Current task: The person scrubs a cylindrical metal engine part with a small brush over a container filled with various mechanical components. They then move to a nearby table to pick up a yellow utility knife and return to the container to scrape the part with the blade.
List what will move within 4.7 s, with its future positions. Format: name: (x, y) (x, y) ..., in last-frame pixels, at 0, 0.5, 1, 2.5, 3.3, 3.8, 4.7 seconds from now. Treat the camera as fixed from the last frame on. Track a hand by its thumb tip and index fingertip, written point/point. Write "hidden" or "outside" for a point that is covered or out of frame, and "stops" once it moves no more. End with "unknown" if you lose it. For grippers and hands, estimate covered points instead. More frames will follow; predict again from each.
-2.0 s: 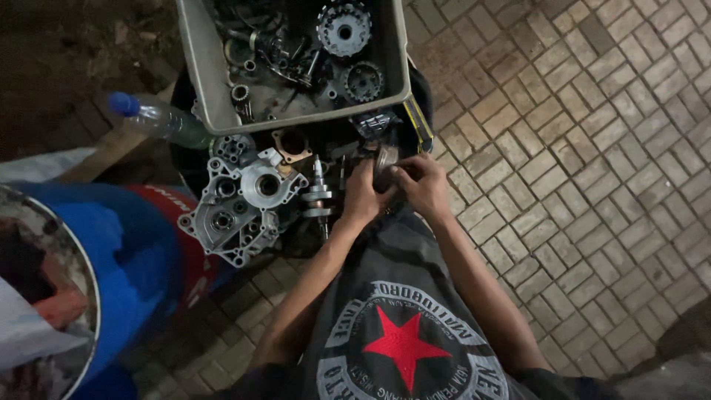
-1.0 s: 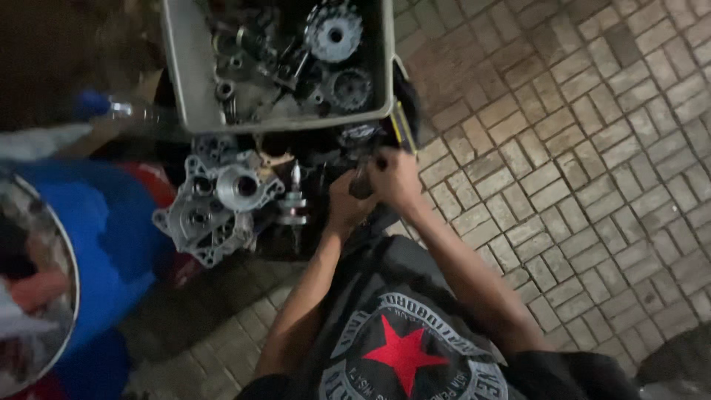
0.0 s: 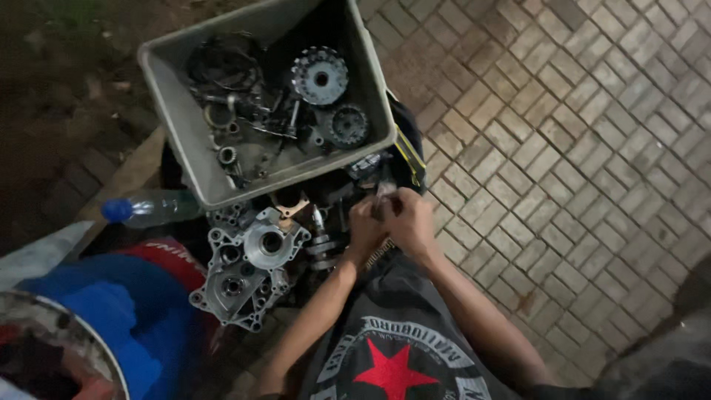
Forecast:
right hand: (388, 202)/(391, 205) (402, 219)/(404, 215) (396, 182)/(398, 179) (400, 193)/(400, 193) (389, 209)/(391, 204) (393, 191)/(393, 191) (397, 197)/(398, 192)

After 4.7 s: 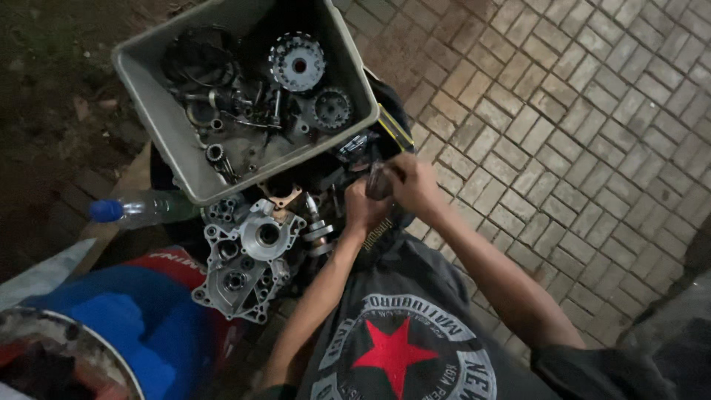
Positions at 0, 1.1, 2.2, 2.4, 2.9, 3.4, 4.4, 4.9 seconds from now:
round metal flywheel: (379, 182) (376, 186) (367, 190) (370, 193) (367, 188) (372, 178) (375, 193) outside
left hand: (388, 190)/(381, 191) (370, 168)/(367, 189) (384, 200)/(370, 204) (375, 177)/(367, 200) (340, 196)/(342, 199) (385, 189)/(364, 177) (374, 195)/(361, 186) (378, 239)/(369, 231)
right hand: (385, 172)/(385, 168) (378, 194)/(381, 182) (368, 213)/(380, 186) (363, 215)/(380, 185) (379, 212)/(387, 189) (385, 201)/(378, 179) (415, 178)/(403, 185) (376, 232)/(369, 226)

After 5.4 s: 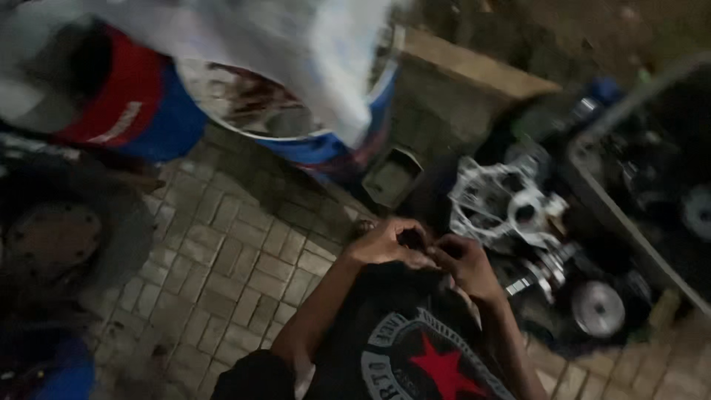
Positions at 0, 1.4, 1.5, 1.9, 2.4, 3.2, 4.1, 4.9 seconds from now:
yellow utility knife: (663, 311) (663, 311) (663, 311) (663, 311) (663, 311) (397, 181) (395, 197) (404, 200)
brown sandpaper piece: hidden (391, 139) (390, 138) (389, 220) (369, 273) (350, 227) (365, 213) (334, 223)
left hand: (429, 254)/(429, 240) (368, 131)/(367, 125) (365, 127)/(367, 124) (402, 233)/(393, 218) (369, 281)/(362, 258) (355, 235)/(356, 233) (379, 220)/(373, 214) (342, 229)/(339, 239)
right hand: (433, 247)/(429, 256) (413, 129)/(410, 124) (407, 143)/(411, 143) (391, 225)/(399, 250) (361, 290)/(373, 278) (391, 198)/(408, 188) (396, 209)/(396, 205) (401, 224)/(398, 206)

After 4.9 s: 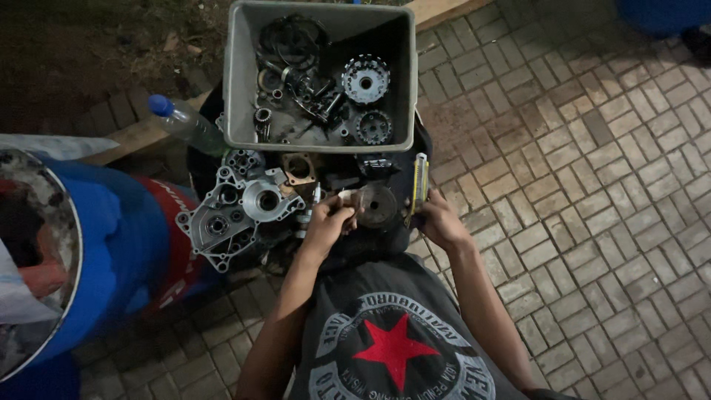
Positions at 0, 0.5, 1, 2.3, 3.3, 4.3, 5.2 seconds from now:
yellow utility knife: (419, 184) (403, 191) (392, 206) (369, 210) (388, 200) (377, 198) (380, 198)
brown sandpaper piece: (348, 199) (355, 191) (351, 182) (345, 163) (361, 147) (345, 146) (352, 143)
left hand: (355, 206)/(352, 215) (360, 199)/(360, 205) (364, 181)/(368, 181) (352, 171)/(370, 183) (359, 146)/(389, 175) (347, 149)/(368, 166) (350, 146)/(376, 169)
right hand: (414, 208)/(413, 189) (403, 209)/(399, 199) (402, 230)/(393, 207) (381, 244)/(381, 218) (406, 225)/(388, 221) (389, 245)/(376, 225) (388, 240)/(378, 216)

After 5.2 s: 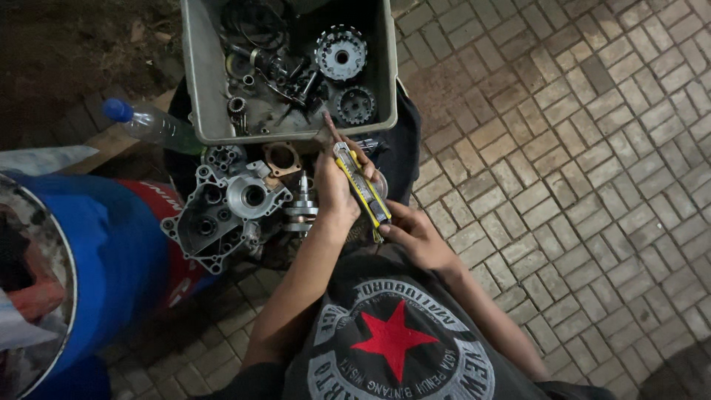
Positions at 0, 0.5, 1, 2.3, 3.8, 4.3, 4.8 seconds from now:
yellow utility knife: (362, 187) (382, 164) (393, 153) (397, 147) (377, 150) (384, 167) (389, 165)
brown sandpaper piece: (329, 129) (352, 158) (377, 174) (385, 163) (366, 161) hidden hidden
left hand: (327, 132)/(357, 154) (403, 185)/(383, 171) (403, 187)/(394, 189) (406, 180)/(401, 172) (393, 172)/(381, 179) (398, 154)/(399, 164) (397, 143)/(405, 172)
right hand: (377, 228)/(365, 203) (385, 211)/(385, 182) (399, 205)/(406, 175) (398, 203)/(407, 171) (384, 203)/(390, 171) (374, 202)/(383, 186) (395, 201)/(389, 185)

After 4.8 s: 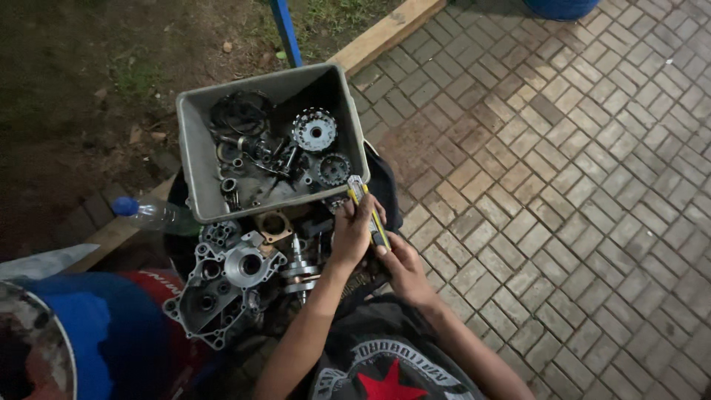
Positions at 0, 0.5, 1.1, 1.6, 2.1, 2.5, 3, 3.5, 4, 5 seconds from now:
yellow utility knife: (369, 216) (368, 220) (371, 217) (370, 215) (370, 204) (368, 201) (378, 186) (370, 183) (371, 184) (379, 183)
left hand: (372, 195)/(385, 219) (369, 197)/(381, 217) (367, 192)/(380, 207) (362, 188)/(376, 201) (362, 180)/(378, 193) (369, 181)/(379, 184) (393, 215)/(384, 233) (379, 207)/(371, 225) (382, 206)/(369, 223) (394, 206)/(380, 224)
right hand: (380, 247)/(372, 234) (373, 260)/(364, 239) (377, 255)/(367, 235) (377, 251)/(367, 230) (378, 240)/(369, 219) (372, 237)/(377, 253) (387, 227)/(387, 243) (378, 228)/(376, 241) (379, 230)/(377, 242) (389, 225)/(382, 236)

